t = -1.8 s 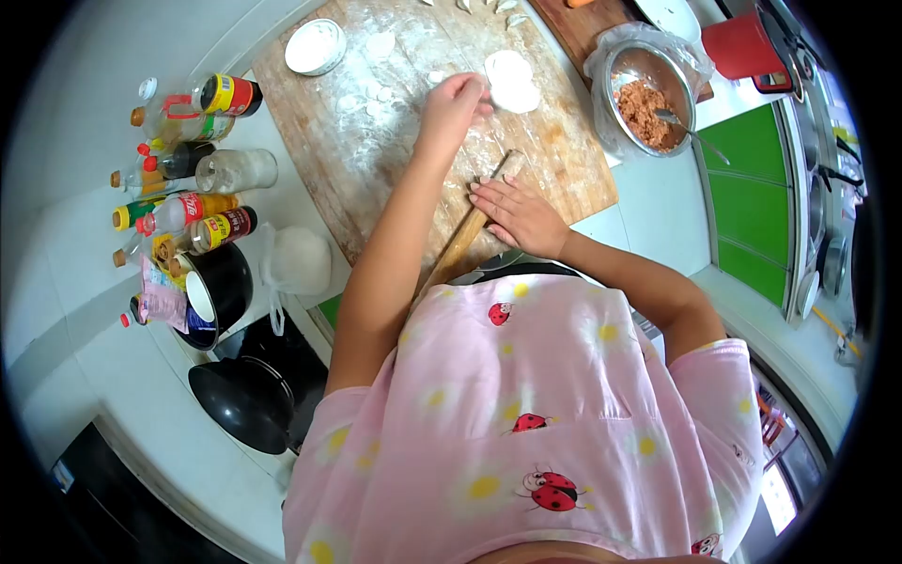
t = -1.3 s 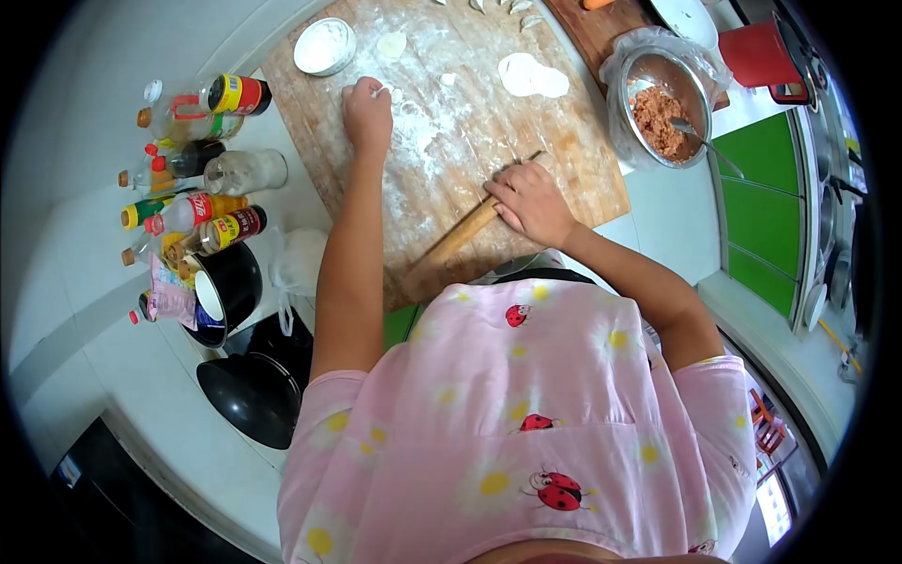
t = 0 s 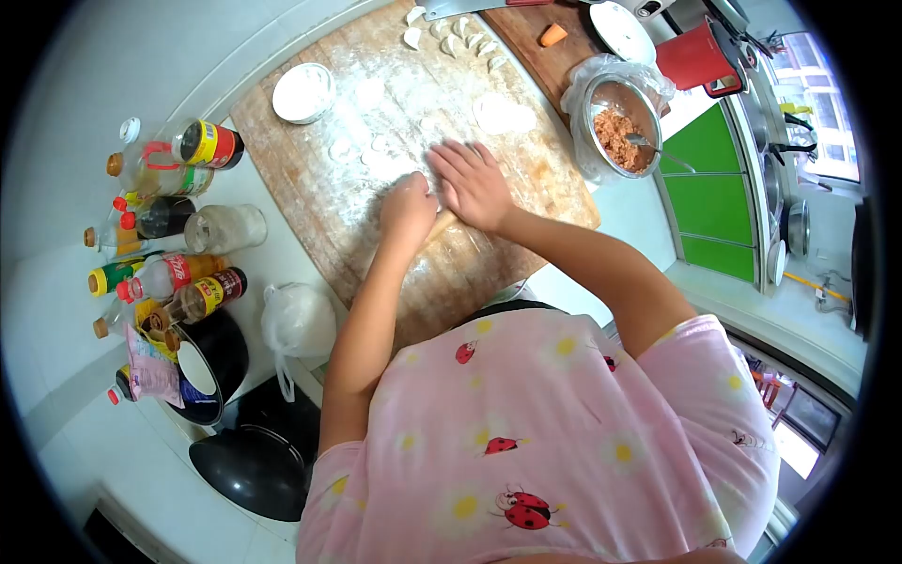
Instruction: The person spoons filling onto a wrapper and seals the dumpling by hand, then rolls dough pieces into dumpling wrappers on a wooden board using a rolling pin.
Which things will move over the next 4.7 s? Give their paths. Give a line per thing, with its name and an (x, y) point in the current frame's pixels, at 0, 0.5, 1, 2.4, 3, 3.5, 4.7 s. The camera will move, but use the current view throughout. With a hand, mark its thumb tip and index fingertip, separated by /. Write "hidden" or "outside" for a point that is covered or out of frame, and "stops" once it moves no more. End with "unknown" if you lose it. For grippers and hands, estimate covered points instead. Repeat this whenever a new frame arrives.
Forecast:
wooden rolling pin: (443, 221) (429, 209) (437, 230) (430, 243) (422, 234) (434, 251) (416, 250)
white dough piece: (433, 199) (424, 182) (427, 200) (417, 211) (413, 211) (423, 222) (407, 229)
left hand: (427, 194)/(426, 193) (430, 191)/(426, 194) (419, 196)/(418, 196) (411, 206)/(412, 207) (410, 206)/(409, 210) (412, 220)/(414, 225) (404, 229)/(398, 225)
right hand: (445, 183)/(433, 152) (432, 160)/(423, 127) (453, 192)/(440, 159) (444, 204)/(430, 176) (430, 200)/(418, 170) (456, 232)/(445, 200) (425, 231)/(418, 197)

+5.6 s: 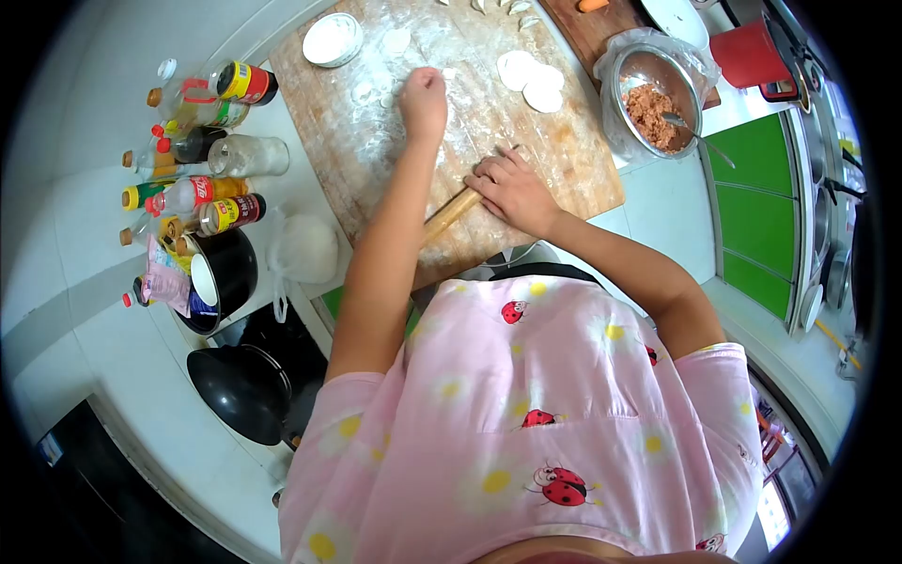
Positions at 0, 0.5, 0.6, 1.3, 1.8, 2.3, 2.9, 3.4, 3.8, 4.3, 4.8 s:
wooden rolling pin: (464, 202) (460, 195) (452, 190) (431, 154) (435, 169) (433, 180) (426, 191) (421, 163) (417, 163) (422, 187) (419, 185)
white dough piece: (445, 75) (429, 138) (423, 132) (434, 130) (435, 147) (436, 154) (385, 126) (420, 133) (416, 140) (419, 159) (424, 160)
left hand: (445, 77)/(441, 73) (431, 136)/(427, 132) (430, 141)/(426, 135) (436, 135)/(434, 139) (430, 142)/(428, 143) (430, 139)/(428, 147) (388, 125)/(385, 126) (425, 143)/(426, 144) (416, 146)/(414, 150) (411, 148)/(411, 154) (422, 156)/(421, 158)
right hand: (487, 199)/(472, 182) (490, 185)/(484, 160) (487, 175)/(479, 145) (441, 99)/(434, 69) (453, 135)/(447, 103) (453, 144)/(446, 114) (460, 162)/(456, 129) (422, 115)/(417, 86) (426, 120)/(419, 89) (446, 157)/(435, 127) (434, 154)/(426, 125)

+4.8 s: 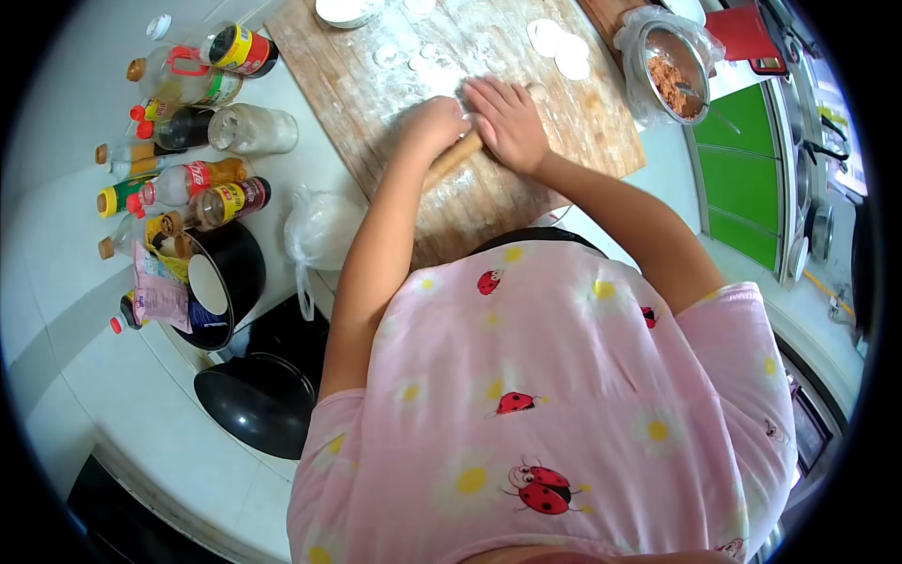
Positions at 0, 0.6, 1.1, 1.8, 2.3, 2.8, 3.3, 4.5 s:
wooden rolling pin: (462, 149) (466, 156) (458, 149) (466, 164) (449, 145) (456, 152) (464, 163) (488, 158)
white dough piece: (462, 124) (456, 123) (454, 120) (445, 126) (445, 122) (438, 133) (426, 140) (572, 50)
left hand: (459, 120)/(455, 123) (446, 114)/(444, 118) (453, 124)/(447, 127) (439, 121)/(438, 126) (441, 126)/(438, 127) (434, 125)/(434, 128) (421, 136)/(420, 138) (417, 60)/(411, 58)
right hand: (478, 117)/(468, 87) (488, 135)/(479, 104) (471, 123)/(463, 90) (485, 146)/(476, 117) (460, 125)/(452, 92) (471, 146)/(461, 113) (484, 174)/(475, 134) (527, 146)/(507, 132)

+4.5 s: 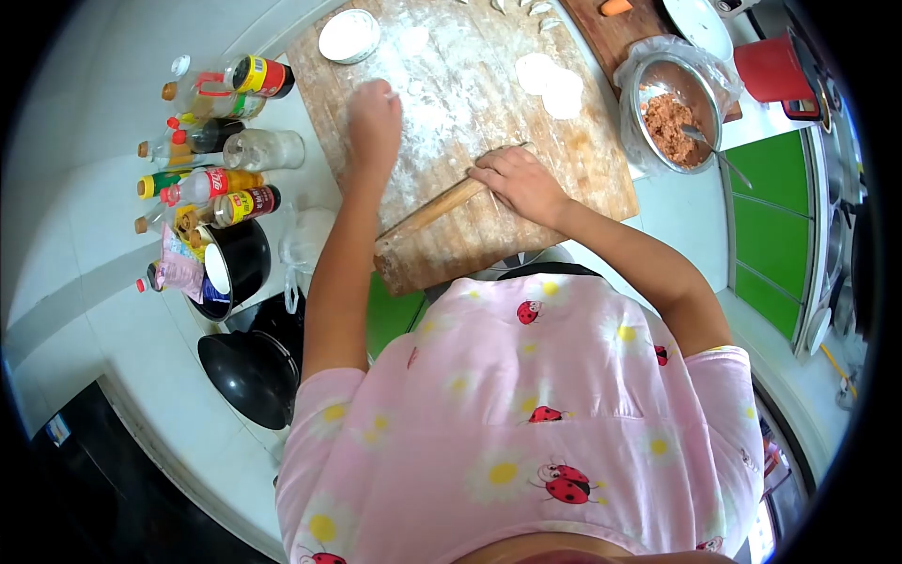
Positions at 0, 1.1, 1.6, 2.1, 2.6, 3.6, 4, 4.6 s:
wooden rolling pin: (454, 196) (443, 173) (440, 176) (425, 162) (436, 184) (424, 173) (427, 180) (432, 190)
white dough piece: (386, 96) (444, 151) (448, 147) (438, 134) (442, 147) (436, 148) (434, 154) (439, 163)
left hand: (398, 99)/(392, 98) (438, 135)/(435, 140) (443, 142)/(438, 144) (439, 137)/(439, 139) (430, 139)/(431, 146) (429, 143)/(432, 146) (427, 146)/(424, 149) (427, 162)/(426, 162)
right hand: (497, 187)/(476, 172) (459, 129)/(455, 101) (455, 134)/(449, 104) (437, 112)/(425, 82) (460, 152)/(451, 123) (436, 138)/(430, 109) (444, 154)/(436, 122) (451, 172)/(445, 141)

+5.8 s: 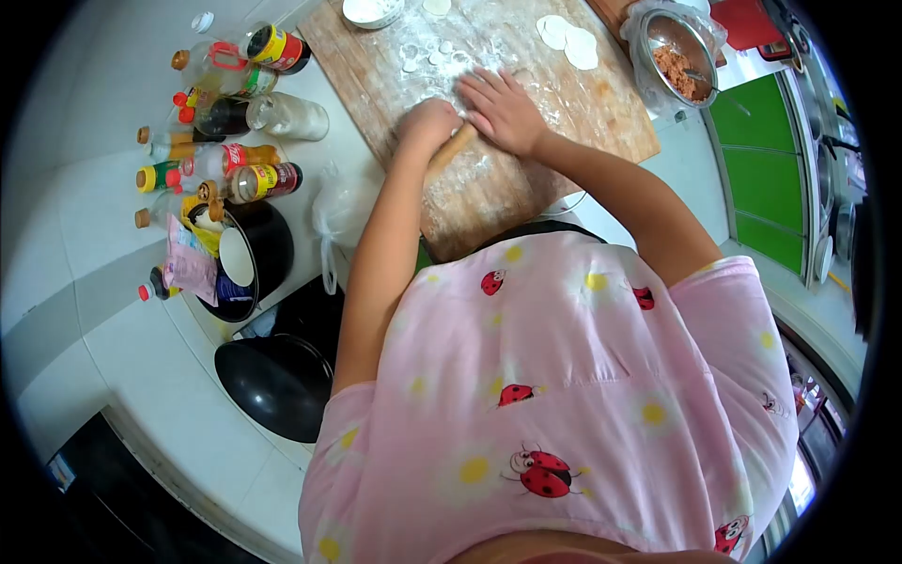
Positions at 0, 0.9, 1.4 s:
wooden rolling pin: (459, 140) (470, 155) (477, 158)
white dough piece: (457, 124) (455, 135) (458, 144)
left hand: (455, 121)/(449, 122) (444, 134)/(439, 133) (449, 139)/(448, 147)
right hand: (471, 116)/(461, 86) (490, 146)/(480, 112) (500, 161)/(491, 122)

